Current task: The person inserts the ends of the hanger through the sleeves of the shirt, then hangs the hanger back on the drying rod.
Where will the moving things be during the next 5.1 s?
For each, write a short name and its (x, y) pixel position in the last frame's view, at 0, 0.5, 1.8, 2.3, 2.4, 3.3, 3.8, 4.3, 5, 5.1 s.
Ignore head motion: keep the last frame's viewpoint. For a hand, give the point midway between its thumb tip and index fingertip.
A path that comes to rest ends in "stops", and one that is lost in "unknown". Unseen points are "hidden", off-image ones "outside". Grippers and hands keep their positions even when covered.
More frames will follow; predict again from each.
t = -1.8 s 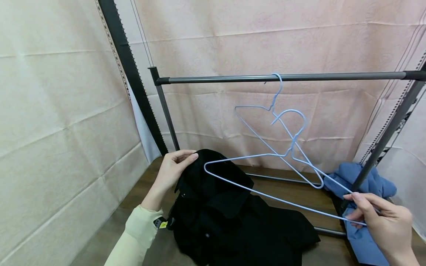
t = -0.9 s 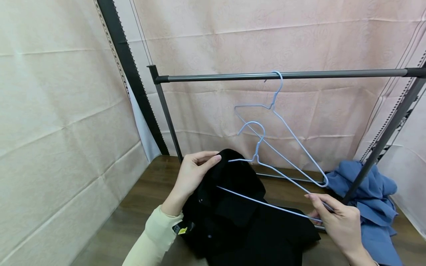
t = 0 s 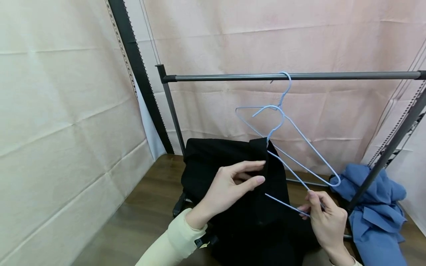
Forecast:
light blue wire hanger: (268, 152) (271, 151) (259, 161) (254, 163) (253, 165) (244, 170) (240, 168) (231, 156) (224, 153) (226, 154)
left hand: (261, 170) (196, 136) (226, 150) (239, 154) (241, 156) (238, 171) (234, 167) (224, 157) (217, 155) (218, 156)
right hand: (306, 194) (311, 195) (306, 198) (304, 198) (303, 198) (294, 200) (305, 192) (288, 184) (271, 188) (268, 188)

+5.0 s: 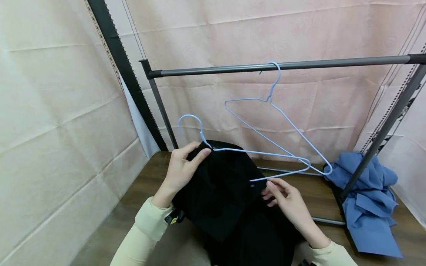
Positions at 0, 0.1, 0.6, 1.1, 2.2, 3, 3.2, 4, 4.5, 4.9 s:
light blue wire hanger: (215, 150) (217, 151) (208, 151) (203, 151) (203, 146) (211, 157) (213, 158) (232, 165) (241, 162) (253, 158)
left hand: (207, 152) (209, 153) (201, 152) (195, 152) (199, 152) (202, 159) (204, 161) (223, 167) (215, 164) (198, 161)
right hand: (264, 182) (261, 182) (274, 173) (286, 166) (270, 200) (274, 164) (270, 174) (267, 176) (279, 175) (293, 173)

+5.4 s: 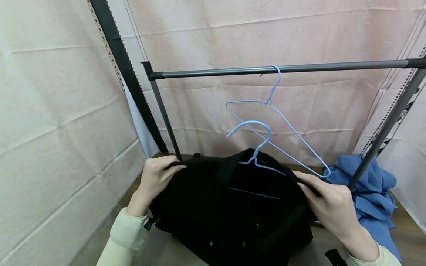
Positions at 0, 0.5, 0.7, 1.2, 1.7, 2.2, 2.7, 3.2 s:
black button-up shirt: (234, 211) (234, 212) (232, 211) (235, 210) (241, 208) (249, 212) (247, 214) (243, 217)
light blue wire hanger: (256, 163) (246, 164) (238, 160) (239, 157) (246, 153) (256, 156) (246, 157) (244, 162)
left hand: (182, 169) (170, 171) (166, 169) (166, 169) (161, 172) (160, 167) (170, 182) (165, 179)
right hand: (295, 178) (302, 194) (308, 193) (310, 191) (321, 186) (333, 184) (330, 183) (310, 195)

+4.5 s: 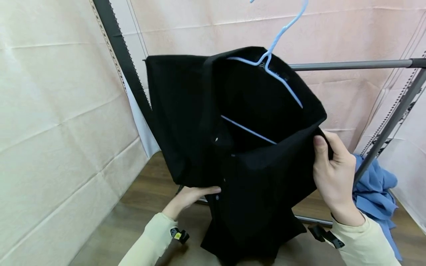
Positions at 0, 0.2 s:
black button-up shirt: (241, 155) (242, 138)
light blue wire hanger: (265, 66) (282, 40)
left hand: (216, 181) (196, 154)
right hand: (313, 133) (318, 118)

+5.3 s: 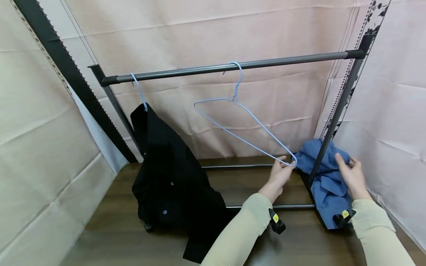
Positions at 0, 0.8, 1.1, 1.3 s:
left hand: (291, 159) (300, 168) (305, 171) (311, 174)
right hand: (347, 156) (343, 161) (346, 163) (350, 167)

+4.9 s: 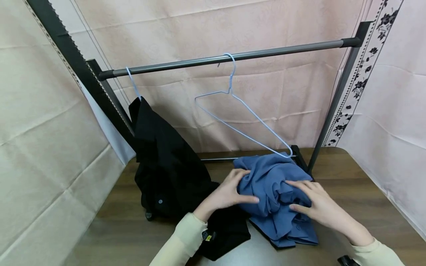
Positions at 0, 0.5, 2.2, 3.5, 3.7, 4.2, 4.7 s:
blue shirt: (278, 196) (275, 197) (274, 192) (255, 210) (255, 210) (251, 208) (252, 208)
left hand: (253, 183) (240, 195) (169, 154) (226, 195) (226, 224) (222, 236) (219, 240)
right hand: (286, 193) (281, 200) (390, 148) (298, 198) (283, 224) (270, 236) (272, 231)

